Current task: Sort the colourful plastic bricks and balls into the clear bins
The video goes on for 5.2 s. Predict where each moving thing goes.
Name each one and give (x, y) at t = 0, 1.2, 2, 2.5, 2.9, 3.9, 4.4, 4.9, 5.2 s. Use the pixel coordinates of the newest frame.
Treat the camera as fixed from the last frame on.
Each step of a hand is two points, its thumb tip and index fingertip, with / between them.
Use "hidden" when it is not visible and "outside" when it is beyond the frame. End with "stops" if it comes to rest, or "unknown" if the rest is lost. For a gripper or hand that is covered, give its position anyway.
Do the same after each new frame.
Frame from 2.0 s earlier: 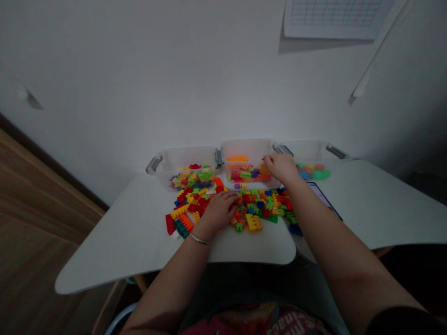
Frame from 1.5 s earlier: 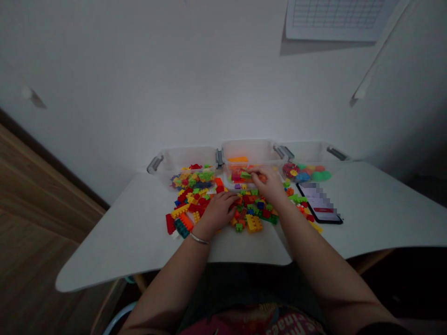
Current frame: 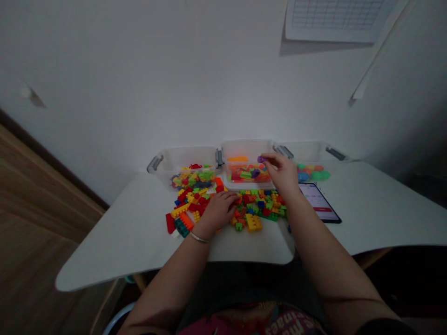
small purple brick: (261, 159) (258, 169) stops
lime green brick: (254, 193) (254, 193) (253, 193) (255, 192) (270, 163) hidden hidden hidden hidden
right hand: (265, 161)/(260, 157) (253, 182)/(247, 182) (260, 191)/(247, 190) (262, 192)/(252, 189) (272, 166)/(270, 156) (269, 159)/(264, 161) (269, 169)/(262, 167) (249, 192)/(245, 189) (249, 192)/(247, 190)

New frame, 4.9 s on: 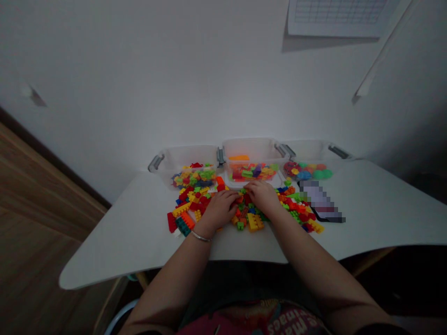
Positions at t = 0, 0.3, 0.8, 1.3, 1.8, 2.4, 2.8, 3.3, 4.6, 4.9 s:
small yellow brick: hidden hidden hidden (248, 191) (249, 187) (265, 157) (262, 166) hidden hidden hidden
lime green brick: (243, 191) (243, 191) (243, 191) (243, 191) (243, 191) (243, 191) (243, 191) (243, 191) (245, 188) (266, 161)
right hand: (249, 191)/(245, 189) (248, 191)/(247, 189) (251, 190)/(250, 190) (248, 191)/(253, 190) (250, 188)/(248, 180) (268, 157)/(264, 153) (263, 158)/(265, 163) (260, 162)/(254, 161) (248, 190)/(243, 185) (266, 165)/(263, 154)

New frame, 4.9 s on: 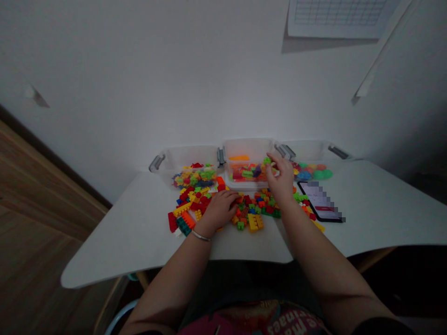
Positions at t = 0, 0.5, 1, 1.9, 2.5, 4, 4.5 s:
small red brick: hidden hidden hidden hidden (239, 192) (253, 196) (252, 195)
left hand: (236, 205)/(241, 198) (234, 206)/(239, 198) (234, 205)/(240, 197) (222, 194)/(223, 194) (235, 196)/(240, 190) (230, 239)/(237, 206) (233, 215)/(234, 191)
right hand: (267, 165)/(265, 155) (265, 158)/(264, 161) (270, 161)/(265, 155) (257, 199)/(251, 196) (255, 200)/(252, 193) stops

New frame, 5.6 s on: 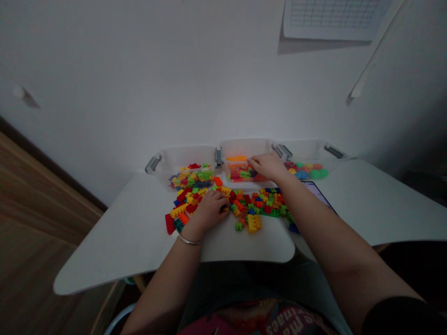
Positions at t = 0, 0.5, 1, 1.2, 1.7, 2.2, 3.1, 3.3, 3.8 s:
small orange brick: hidden hidden hidden (238, 204) (254, 185) (276, 151) hidden hidden hidden
left hand: (228, 210)/(228, 209) (229, 207)/(229, 206) (231, 198)/(229, 196) (233, 202)/(232, 200) (227, 200)/(231, 195) (226, 206)/(230, 201) (225, 209)/(227, 202) (225, 208)/(228, 203) (229, 203)/(231, 199)
right hand: (248, 160)/(250, 164) (259, 157)/(253, 154) (239, 205)/(231, 198) (237, 206)/(231, 201) (251, 187)/(247, 183) (275, 153)/(273, 153) unknown

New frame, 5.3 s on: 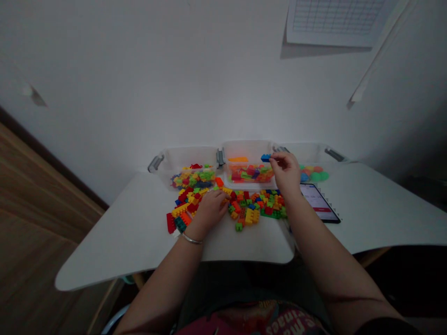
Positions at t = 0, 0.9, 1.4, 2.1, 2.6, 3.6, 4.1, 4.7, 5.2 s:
blue brick: (266, 158) (259, 170) stops
red-orange brick: hidden hidden hidden hidden (240, 207) (245, 198) (242, 199) (276, 151) (261, 165)
left hand: (227, 202)/(230, 201) (227, 206)/(230, 206) (231, 206)/(234, 202) (237, 209)/(236, 203) (232, 208)/(234, 205) (232, 207)/(235, 203) (240, 205)/(241, 198) (229, 205)/(233, 204) (230, 206)/(233, 207)
right hand: (272, 160)/(270, 159) (263, 161)/(258, 163) (252, 198)/(247, 192) (243, 204)/(240, 202) (242, 208)/(237, 204) (243, 203)/(241, 194) (241, 202)/(239, 196) (271, 150)/(270, 149) (259, 161)/(259, 164)

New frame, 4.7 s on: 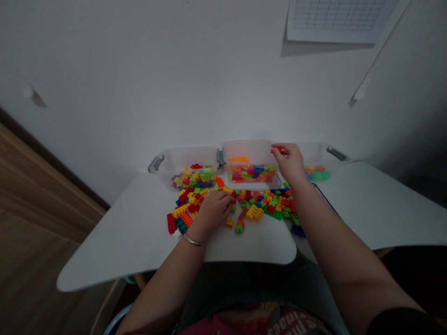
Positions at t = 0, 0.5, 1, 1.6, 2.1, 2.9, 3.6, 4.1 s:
red-orange brick: (278, 149) (263, 164) stops
lime green brick: (244, 205) (244, 205) (244, 205) (249, 203) (245, 205) (258, 184) (270, 164) hidden
right hand: (273, 148)/(271, 147) (260, 160)/(260, 163) (271, 173)/(264, 172) (246, 207)/(246, 199) (241, 210)/(241, 205) (257, 187)/(252, 176) (271, 158)/(267, 162) (269, 157)/(267, 160)

